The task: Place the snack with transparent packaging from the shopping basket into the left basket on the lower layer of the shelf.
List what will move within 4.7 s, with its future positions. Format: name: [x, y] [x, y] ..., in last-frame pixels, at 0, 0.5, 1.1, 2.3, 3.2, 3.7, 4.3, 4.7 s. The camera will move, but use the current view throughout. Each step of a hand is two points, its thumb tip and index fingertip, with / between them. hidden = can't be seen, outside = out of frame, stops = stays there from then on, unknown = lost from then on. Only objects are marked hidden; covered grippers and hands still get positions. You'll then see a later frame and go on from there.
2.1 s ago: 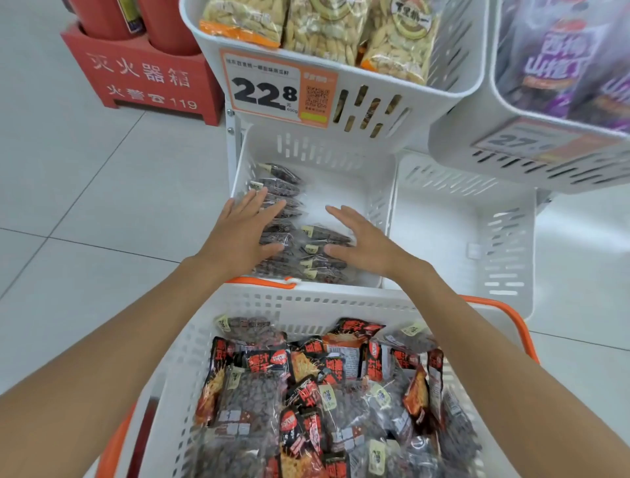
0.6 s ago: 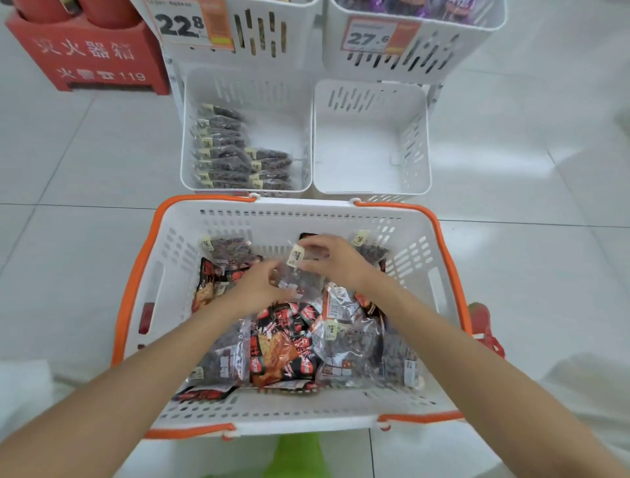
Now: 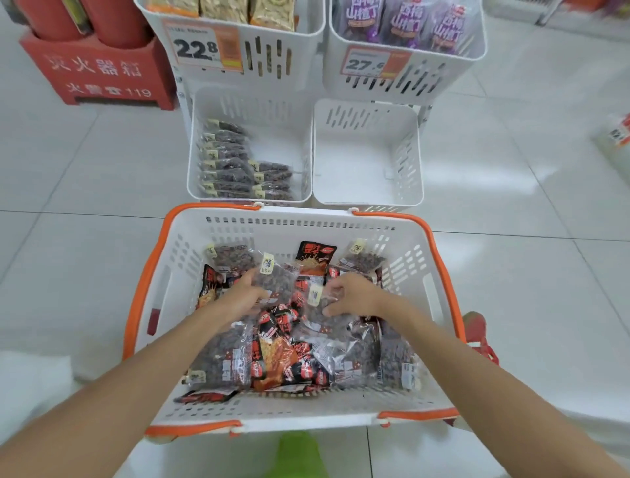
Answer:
clear pack of dark snacks: [274, 280] [293, 228] [280, 148] [270, 160] stops
clear pack of dark snacks: [323, 307] [305, 217] [283, 142] [269, 150] stops
clear pack of dark snacks: [234, 302] [234, 302] [234, 302] [234, 302] [280, 279] [256, 282] [277, 277] [274, 239]
clear pack of dark snacks: hidden hidden hidden hidden [343, 281] [326, 286] [282, 264] [273, 220]
left hand: [270, 294]/[261, 264] [295, 244]/[289, 210] [248, 191]/[235, 143] [245, 256]/[238, 231] [275, 281]/[257, 263] [253, 264]/[249, 267] [285, 290]/[291, 261] [272, 249]/[268, 210]
right hand: [323, 315]/[336, 306] [297, 232]/[296, 192] [280, 146]/[279, 123] [273, 288]/[273, 257] [342, 286]/[336, 262] [329, 291]/[325, 291] [267, 280]/[259, 242] [262, 236]/[277, 215]

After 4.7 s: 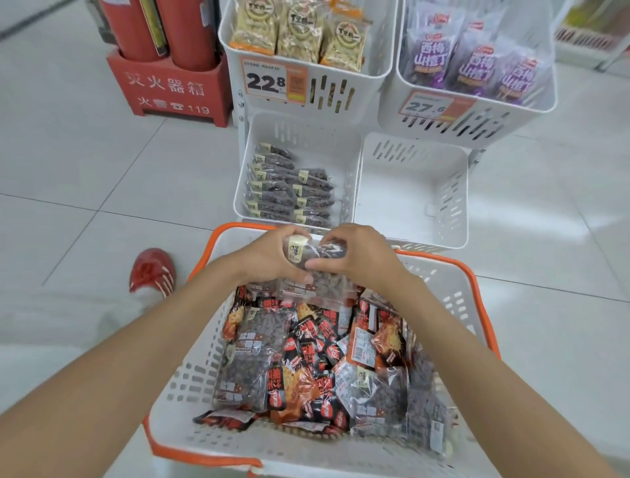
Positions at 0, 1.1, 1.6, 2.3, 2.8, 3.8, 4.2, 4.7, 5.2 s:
clear pack of dark snacks: [313, 268] [314, 165] stops
clear pack of dark snacks: [317, 251] [314, 155] stops
clear pack of dark snacks: [394, 297] [394, 297] [394, 297] [394, 297] [357, 289] [206, 236] [281, 241] [284, 152] [274, 152]
clear pack of dark snacks: [263, 273] [263, 273] [263, 273] [263, 273] [263, 273] [274, 290] [282, 261] [280, 168] [271, 170]
left hand: [312, 280]/[311, 239] [292, 203]/[282, 161] [292, 200]/[280, 157] [304, 278]/[302, 241] [326, 302]/[317, 256] [201, 252]/[202, 235] [289, 253]/[267, 227] [282, 174]/[259, 153] [270, 175]/[242, 146]
right hand: [305, 267]/[321, 246] [309, 164]/[314, 157] [310, 166]/[318, 144] [394, 285]/[392, 264] [370, 282]/[368, 285] [287, 277]/[286, 280] [298, 237]/[300, 235] [285, 166]/[303, 158] [277, 164]/[299, 146]

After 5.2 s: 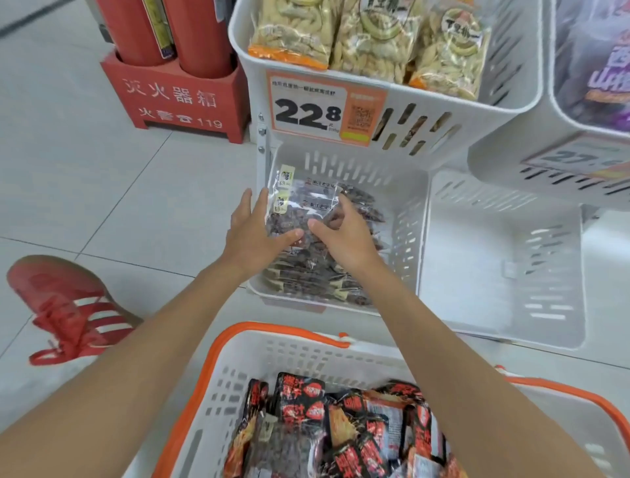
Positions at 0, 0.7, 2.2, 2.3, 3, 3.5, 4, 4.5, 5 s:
clear pack of dark snacks: [300, 223] [294, 275] [294, 275] [294, 275] [294, 275] [294, 275] hidden hidden hidden
clear pack of dark snacks: [282, 448] [282, 448] [257, 409] [246, 407] [320, 373] [315, 223] [311, 231] [319, 207] [301, 221]
clear pack of dark snacks: outside outside outside outside [325, 413] [312, 246] [301, 262] [304, 244] [297, 263]
left hand: [300, 229]/[261, 185] [285, 308]/[278, 272] [234, 457]/[226, 416] [239, 453]/[224, 412] [313, 354]/[299, 343] [320, 225]/[287, 227] [299, 268]/[275, 233] [292, 249]/[272, 210] [303, 265]/[264, 219]
right hand: [310, 215]/[341, 186] [342, 308]/[347, 271] outside outside [363, 364]/[362, 370] [311, 243]/[333, 234] [299, 258]/[338, 229] [305, 243]/[348, 196] [300, 255]/[330, 206]

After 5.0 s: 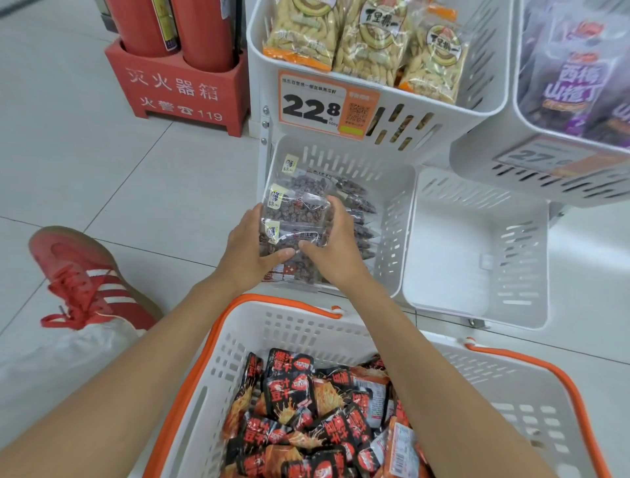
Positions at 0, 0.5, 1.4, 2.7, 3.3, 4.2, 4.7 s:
clear pack of dark snacks: hidden hidden hidden outside [376, 431] [383, 418] [392, 323]
clear pack of dark snacks: outside outside outside outside [469, 444] [410, 403] [378, 325]
left hand: [300, 247]/[265, 206] [297, 265]/[267, 229] [287, 260]/[259, 191] outside/[382, 426] [374, 432]/[343, 385] [397, 417]/[376, 370] [402, 303]/[369, 301]
right hand: [298, 239]/[326, 195] [303, 239]/[336, 200] [294, 254]/[318, 193] outside [483, 466]/[475, 404] [417, 417]/[405, 363] [407, 319]/[402, 310]

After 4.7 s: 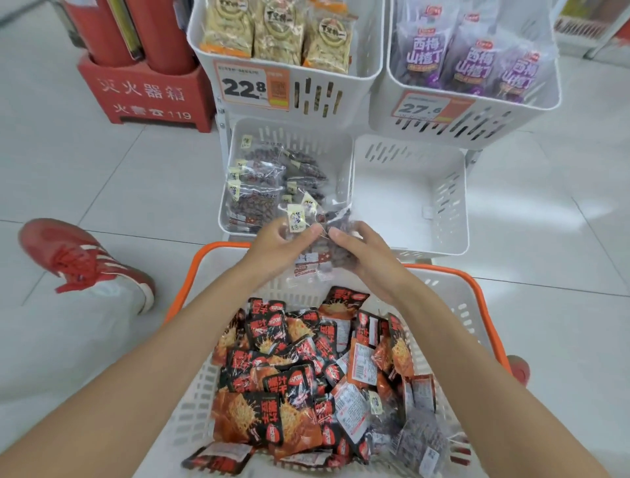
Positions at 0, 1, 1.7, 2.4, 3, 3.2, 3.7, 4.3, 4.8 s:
clear pack of dark snacks: [317, 237] [306, 183] [307, 176] stops
clear pack of dark snacks: [314, 246] [302, 199] [300, 186] stops
clear pack of dark snacks: [420, 443] [420, 443] [420, 443] [404, 448] [363, 418] [353, 382] [305, 353] [316, 341] [317, 280]
clear pack of dark snacks: [384, 421] [384, 421] [384, 421] [384, 421] [384, 421] [384, 421] [386, 420] [346, 339] [319, 267]
left hand: [324, 223]/[307, 231] [273, 229]/[262, 165] [327, 273]/[326, 216] [348, 410]/[351, 338] [331, 404]/[330, 348] [347, 397]/[343, 352] [306, 363]/[300, 347] [317, 320]/[322, 321] [320, 285]/[314, 256]
right hand: [328, 233]/[333, 236] [292, 190]/[333, 167] [356, 268]/[358, 244] [412, 443]/[412, 431] [361, 415]/[349, 412] [356, 367]/[344, 370] [381, 413]/[386, 406] [336, 336]/[331, 297] [316, 267]/[345, 232]

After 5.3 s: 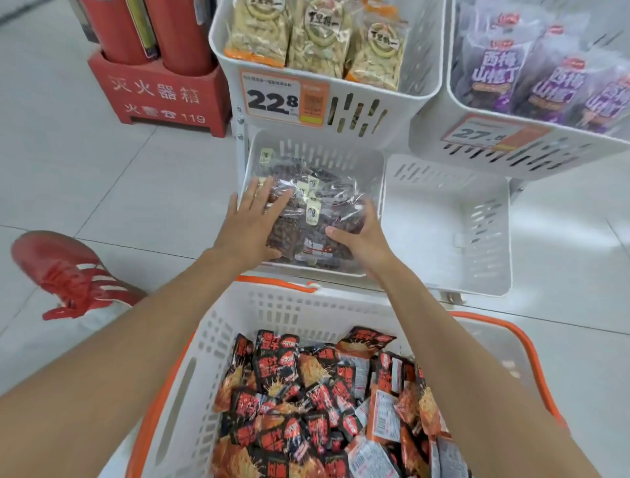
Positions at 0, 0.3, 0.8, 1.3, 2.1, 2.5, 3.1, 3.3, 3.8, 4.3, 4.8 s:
clear pack of dark snacks: [330, 237] [332, 242] [329, 240] [330, 240] [329, 237] [336, 241] [333, 249] [328, 243] [335, 244] [340, 248] [335, 240]
left hand: [283, 252]/[287, 186] [282, 253]/[285, 190] [305, 262]/[284, 187] [317, 250]/[292, 183] [323, 247]/[288, 183] [320, 228]/[300, 179] [315, 239]/[316, 204] [315, 227]/[316, 214] [314, 230]/[312, 208] [303, 236]/[301, 204] [298, 189]/[295, 163]
right hand: [319, 229]/[347, 202] [327, 245]/[347, 222] [326, 235]/[352, 219] [318, 250]/[357, 208] [324, 244]/[367, 194] [332, 244]/[367, 194] [339, 248]/[348, 232] [335, 238]/[344, 225] [341, 246]/[371, 217] [356, 239]/[363, 239] [345, 224]/[355, 220]

